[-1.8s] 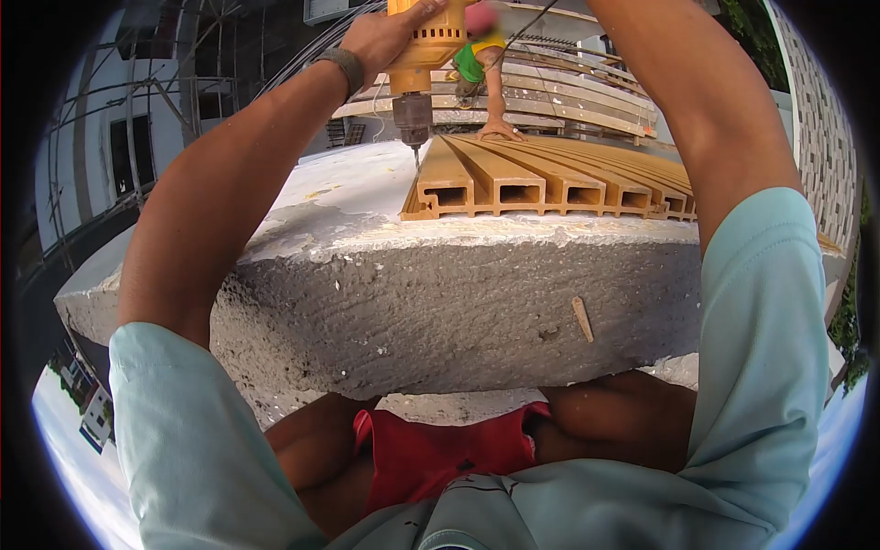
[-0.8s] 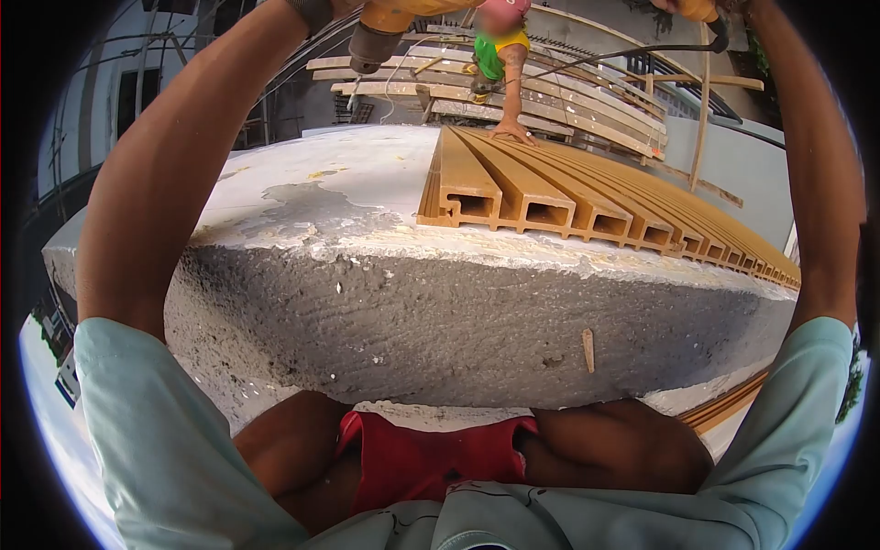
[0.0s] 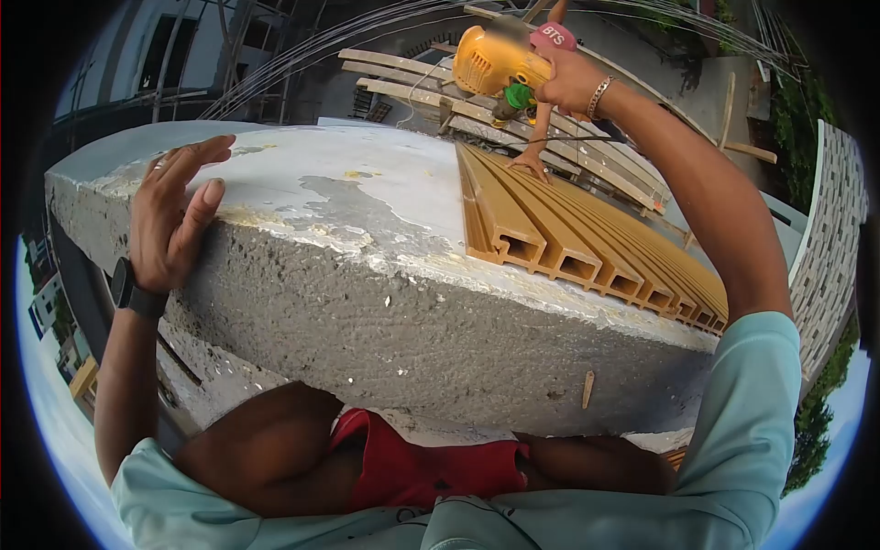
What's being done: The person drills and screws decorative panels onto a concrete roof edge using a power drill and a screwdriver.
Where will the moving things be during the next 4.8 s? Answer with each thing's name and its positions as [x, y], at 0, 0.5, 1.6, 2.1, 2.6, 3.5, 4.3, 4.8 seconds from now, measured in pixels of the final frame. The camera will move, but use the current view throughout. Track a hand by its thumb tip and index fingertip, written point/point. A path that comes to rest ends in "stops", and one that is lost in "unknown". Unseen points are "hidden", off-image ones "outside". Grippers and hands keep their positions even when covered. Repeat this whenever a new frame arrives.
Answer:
yellow power drill: [498, 62] [512, 85] [520, 74] [593, 112] [775, 299] stops
left hand: [221, 186]/[220, 132] [201, 190]/[209, 150] [208, 185]/[212, 151] unknown
right hand: [537, 91]/[534, 71] [534, 108]/[537, 92] [519, 99]/[537, 90] unknown

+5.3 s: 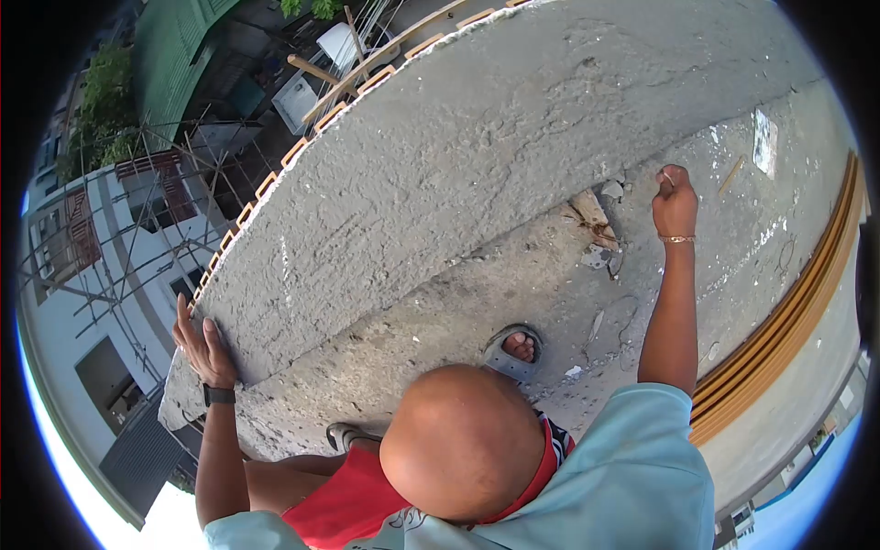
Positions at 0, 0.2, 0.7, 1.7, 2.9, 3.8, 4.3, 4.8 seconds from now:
dark metal screw: [668, 179] hidden hidden hidden hidden hidden hidden [148, 330]
left hand: [207, 320]/[178, 294] [207, 323]/[176, 297] [177, 367]/[160, 328] [173, 364]/[174, 352] [182, 383]/[172, 361] [168, 386]/[146, 363] [154, 345]/[154, 337] [154, 338]/[156, 330]
right hand: [659, 178]/[661, 171] [672, 174]/[670, 158] [392, 373]/[396, 332] [174, 420]/[180, 425] [185, 371]/[183, 364] [155, 385]/[156, 379] [163, 366]/[163, 367] [145, 335]/[147, 330]

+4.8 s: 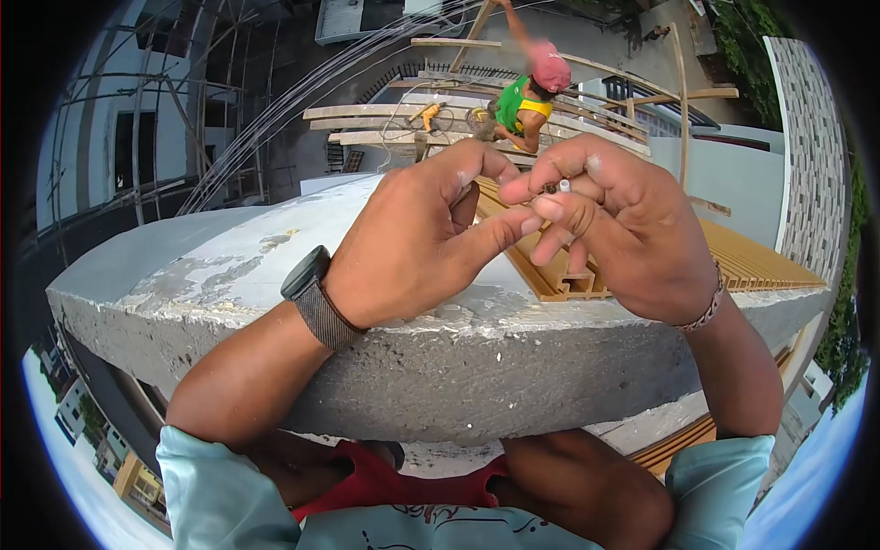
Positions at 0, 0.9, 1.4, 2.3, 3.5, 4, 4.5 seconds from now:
orange and black screwdriver: hidden hidden hidden hidden [539, 161] [539, 149] [664, 352]
dark metal screw: [547, 188] [467, 194] [469, 200] [468, 207] hidden hidden [481, 149]
small white wall plug: [564, 186] [515, 226] [509, 240] stops
left hand: [521, 220]/[503, 192] [452, 215]/[437, 219] [450, 223]/[434, 224] [451, 228]/[435, 229] [439, 286]/[439, 270] [444, 277]/[438, 271] [484, 177]/[466, 179]
right hand: [547, 197]/[536, 182] [503, 226]/[500, 220] [505, 236]/[507, 231] [508, 245]/[512, 236] [542, 181]/[547, 171] [554, 162]/[553, 160] [753, 360]/[723, 320]

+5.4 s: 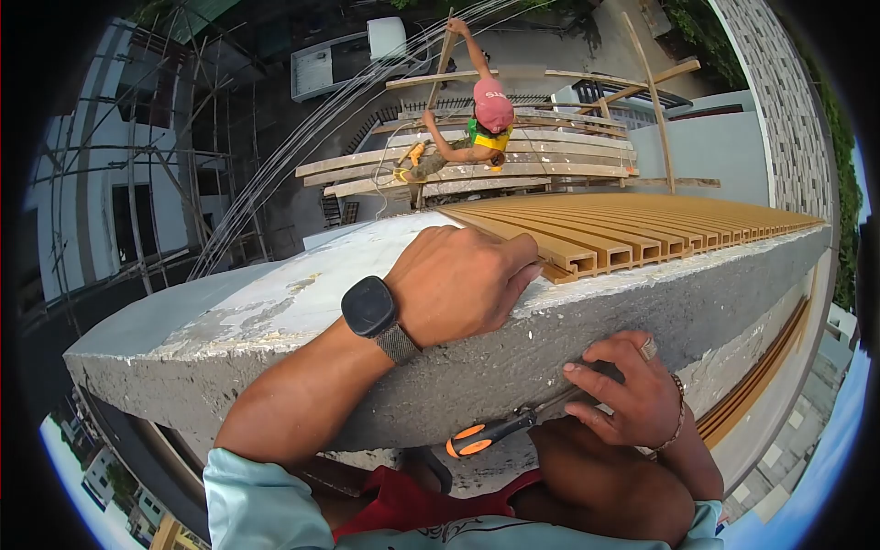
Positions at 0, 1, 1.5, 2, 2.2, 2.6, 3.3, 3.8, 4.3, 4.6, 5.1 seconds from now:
small wooden stick: hidden hidden hidden hidden hidden hidden [443, 194] [489, 188] hidden hidden hidden
dark metal screw: hidden [495, 190] [513, 243] [514, 249] [513, 242] [481, 186] [429, 154] [379, 127] [468, 143] stops
left hand: [520, 275]/[515, 261] [480, 265]/[457, 247] [478, 289]/[448, 282] [478, 287]/[445, 282] [476, 284]/[447, 274] [473, 223]/[464, 202] [421, 141]/[452, 164] [393, 137]/[426, 149] [446, 168]/[448, 170] [454, 176]/[453, 170] [457, 175]/[455, 172]
right hand: [578, 405]/[571, 372] [503, 183]/[503, 182] [516, 233]/[517, 233] [519, 236]/[518, 239] [520, 220]/[518, 222] [494, 175]/[494, 172] [489, 188]/[498, 178] [505, 203]/[483, 188] [509, 221]/[513, 217] [508, 233]/[513, 227] [507, 237]/[512, 230]

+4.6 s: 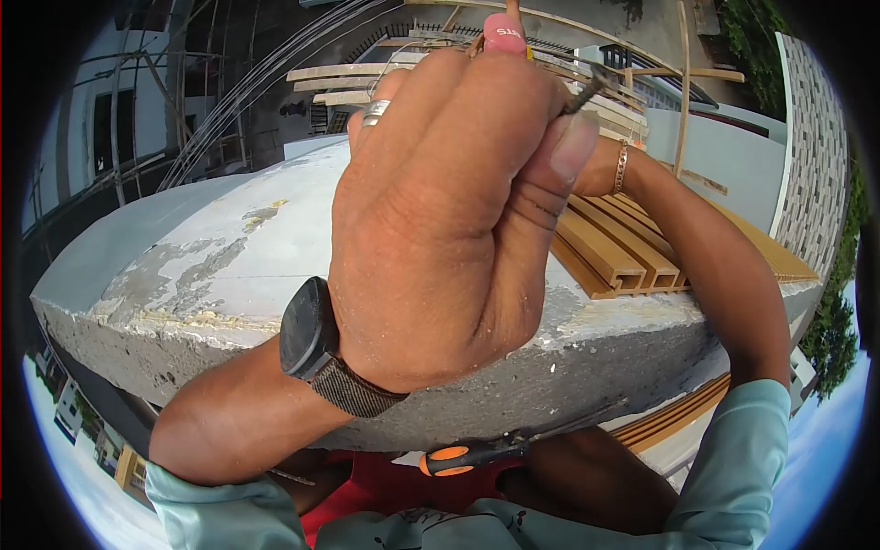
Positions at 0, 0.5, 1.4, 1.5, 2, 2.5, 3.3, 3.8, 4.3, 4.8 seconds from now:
small wooden stick: hidden hidden hidden hidden [592, 96] [606, 55] hidden hidden hidden hidden
dark metal screw: [587, 92] [580, 94] [563, 136] [564, 141] [539, 186] [535, 206] stops
left hand: [547, 136]/[533, 118] [551, 134]/[532, 121] [527, 168]/[545, 142] [523, 172]/[542, 141] [518, 205]/[531, 168] [531, 188]/[529, 186] [528, 210]/[524, 204] [527, 216]/[525, 192] [521, 213]/[529, 194] [523, 212]/[527, 200]
right hand: [529, 196]/[536, 189] [524, 198]/[531, 191] [531, 198]/[539, 188] [529, 179]/[542, 172] [584, 65]/[561, 57] [617, 62]/[614, 49] [543, 190]/[538, 188] [542, 202]/[542, 202] [545, 200]/[549, 199] [765, 347]/[753, 324]

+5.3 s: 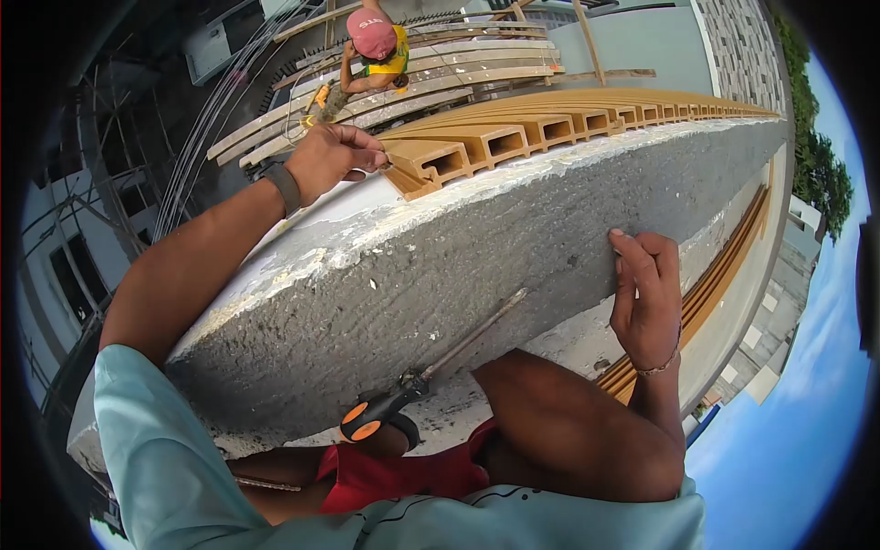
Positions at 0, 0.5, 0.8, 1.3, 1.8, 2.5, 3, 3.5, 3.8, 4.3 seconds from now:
orange and black screwdriver: [411, 385] [411, 385] [411, 385] [367, 225] [372, 60] [369, 64] [364, 71] stops
left hand: [378, 158]/[378, 154] [376, 158]/[379, 148] [379, 161]/[381, 151] [378, 161]/[382, 154] [380, 162]/[383, 159] [378, 163]/[382, 160] [391, 113]/[379, 121] [378, 100]/[377, 114] [379, 105]/[382, 115] [378, 81]/[375, 81]
right hand: [628, 265]/[617, 232] [625, 268]/[629, 234] [459, 393]/[421, 376] [342, 291]/[253, 171] [345, 35]/[346, 6] [346, 39]/[345, 12] [328, 42]/[342, 19] [315, 29]/[319, 32] [320, 34]/[329, 31] [312, 39]/[314, 31]

